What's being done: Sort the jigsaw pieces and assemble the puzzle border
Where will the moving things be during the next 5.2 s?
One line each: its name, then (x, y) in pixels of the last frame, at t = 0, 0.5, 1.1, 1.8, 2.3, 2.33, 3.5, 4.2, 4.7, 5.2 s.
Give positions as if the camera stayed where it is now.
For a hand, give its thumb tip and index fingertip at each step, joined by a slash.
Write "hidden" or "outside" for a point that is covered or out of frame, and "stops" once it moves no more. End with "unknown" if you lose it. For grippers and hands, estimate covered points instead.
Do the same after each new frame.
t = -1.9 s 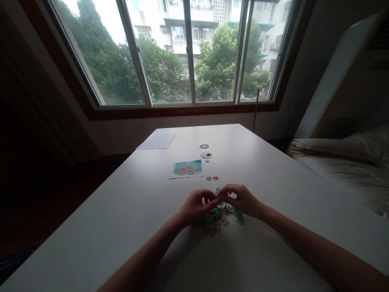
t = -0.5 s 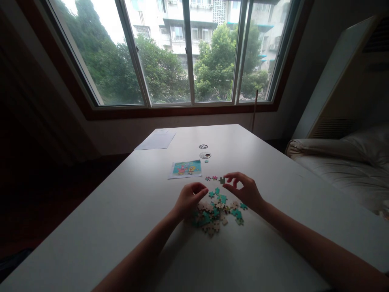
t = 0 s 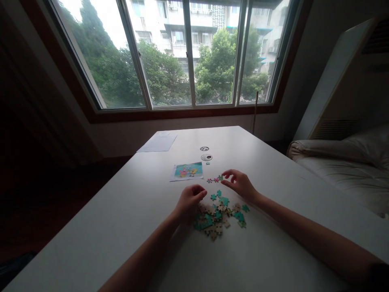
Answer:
pale green jigsaw piece: (221, 178) (208, 164) stops
left hand: (208, 191)/(207, 195) (205, 189)/(204, 193) (204, 189)/(203, 193) (204, 190)/(203, 193) (204, 190)/(203, 193) (204, 190)/(203, 193) (214, 201)/(215, 202) (218, 199)/(218, 202) (215, 193)/(214, 197) (214, 192)/(214, 196)
right hand: (222, 181)/(222, 176) (210, 167)/(210, 164) (208, 163)/(208, 163) (206, 162)/(206, 162) (206, 165)/(206, 165) (206, 165)/(206, 165) (223, 204)/(220, 200) (220, 194)/(218, 192) (220, 196)/(218, 195) (222, 195)/(221, 195)

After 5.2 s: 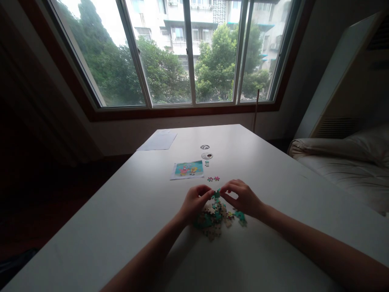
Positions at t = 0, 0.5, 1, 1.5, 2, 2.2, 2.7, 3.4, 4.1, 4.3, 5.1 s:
teal jigsaw edge piece: (217, 194) (224, 180) (221, 180) (208, 168) stops
teal jigsaw edge piece: (218, 192) (218, 192) (218, 192) (218, 192) (218, 192) (218, 192) (218, 192) (224, 195) (217, 195) (216, 190) (225, 176)
left hand: (214, 191)/(214, 196) (209, 191)/(209, 195) (209, 192)/(208, 197) (208, 192)/(208, 197) (208, 192)/(208, 198) (208, 192)/(208, 197) (209, 192)/(208, 198) (212, 193)/(210, 198) (216, 196)/(215, 200) (214, 191)/(214, 196) (203, 197)/(215, 193)
right hand: (222, 195)/(222, 195) (230, 181)/(229, 181) (224, 179)/(224, 180) (211, 168)/(211, 168) (209, 168)/(209, 168) (211, 168)/(210, 167) (222, 193)/(216, 190) (228, 196)/(224, 194) (220, 195)/(219, 193) (222, 191)/(221, 190) (231, 177)/(230, 177)

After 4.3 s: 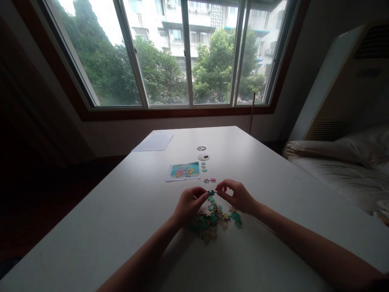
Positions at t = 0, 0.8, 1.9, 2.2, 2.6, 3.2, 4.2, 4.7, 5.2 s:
teal jigsaw edge piece: (211, 192) (221, 178) (209, 162) stops
teal jigsaw piece: hidden hidden (199, 194) (198, 195) (198, 194) (198, 195) (208, 192) (216, 180) (211, 185)
left hand: (210, 193)/(209, 198) (199, 199)/(211, 195) (198, 198)/(201, 194) (197, 198)/(201, 194) (197, 198)/(201, 194) (198, 198)/(202, 194) (209, 191)/(204, 192) (198, 197)/(197, 196) (194, 206)/(196, 203)
right hand: (218, 193)/(216, 192) (227, 179)/(226, 179) (212, 162)/(213, 162) (210, 162)/(210, 162) (207, 162)/(207, 162) (216, 177)/(214, 178) (212, 195)/(212, 195) (222, 182)/(220, 182) (216, 187)/(215, 187)

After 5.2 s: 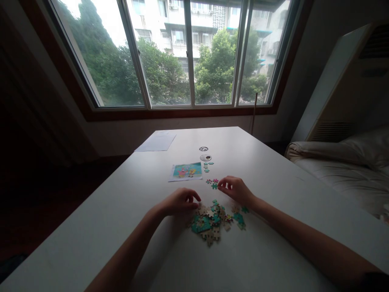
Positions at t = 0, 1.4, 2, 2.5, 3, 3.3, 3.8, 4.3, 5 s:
yellow multicolored jigsaw piece: (229, 218) (229, 218) (228, 217) (218, 203) (211, 192) (213, 194) (221, 179) (212, 185) (210, 186)
left hand: (198, 206)/(200, 203) (202, 211)/(205, 208) (204, 210)/(206, 207) (215, 203)/(215, 206) (210, 192)/(209, 197) (212, 194)/(211, 198) (205, 192)/(204, 195) stops
right hand: (220, 187)/(219, 188) (217, 191)/(215, 192) (234, 225)/(229, 216) (220, 204)/(221, 200) (219, 192)/(219, 191) (219, 195)/(218, 194) (227, 180)/(226, 180) (216, 184)/(215, 185) (213, 185)/(212, 185)

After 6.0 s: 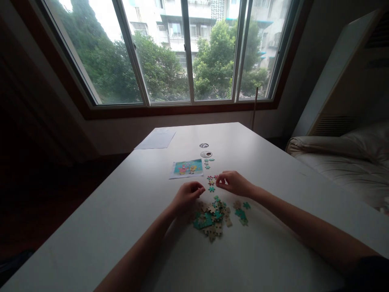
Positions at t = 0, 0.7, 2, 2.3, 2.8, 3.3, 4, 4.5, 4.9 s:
teal jigsaw edge piece: (246, 205) (243, 200) (219, 194) (226, 178) (227, 175) (226, 172) (219, 158) stops
left hand: (205, 189)/(205, 193) (206, 189)/(205, 193) (217, 193)/(216, 199) (207, 197)/(217, 194) (209, 202)/(211, 204) (208, 205)/(212, 204) (203, 198)/(206, 200) (206, 198)/(205, 199) (202, 199)/(205, 200)
right hand: (218, 185)/(218, 186) (244, 203)/(242, 198) (223, 199)/(221, 192) (230, 183)/(228, 178) (231, 180)/(230, 175) (230, 176)/(229, 171) (219, 159)/(220, 157) stops

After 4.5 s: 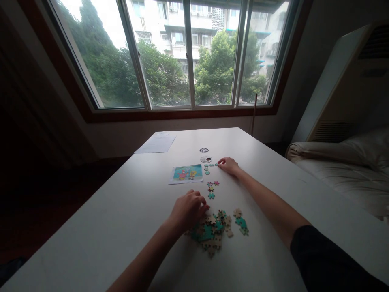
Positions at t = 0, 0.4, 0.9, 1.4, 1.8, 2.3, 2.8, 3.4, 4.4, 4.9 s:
green patterned jigsaw piece: hidden (205, 208) (206, 208) (214, 198) (217, 200) (222, 191) (223, 178) (215, 173) stops
left hand: (206, 207)/(206, 208) (202, 208)/(206, 209) (201, 209)/(204, 208) (215, 198)/(215, 196) (219, 200)/(216, 201) (211, 198)/(212, 196) (191, 202)/(194, 205) (190, 203)/(193, 207) (190, 203)/(193, 206) (200, 207)/(202, 211)
right hand: (218, 165)/(218, 164) (219, 165)/(219, 163) (226, 188)/(223, 188) (221, 206)/(220, 199) (220, 208)/(219, 198) (225, 196)/(223, 188) (226, 182)/(225, 176) (216, 174)/(216, 172) (222, 182)/(220, 180) (240, 222)/(234, 215)

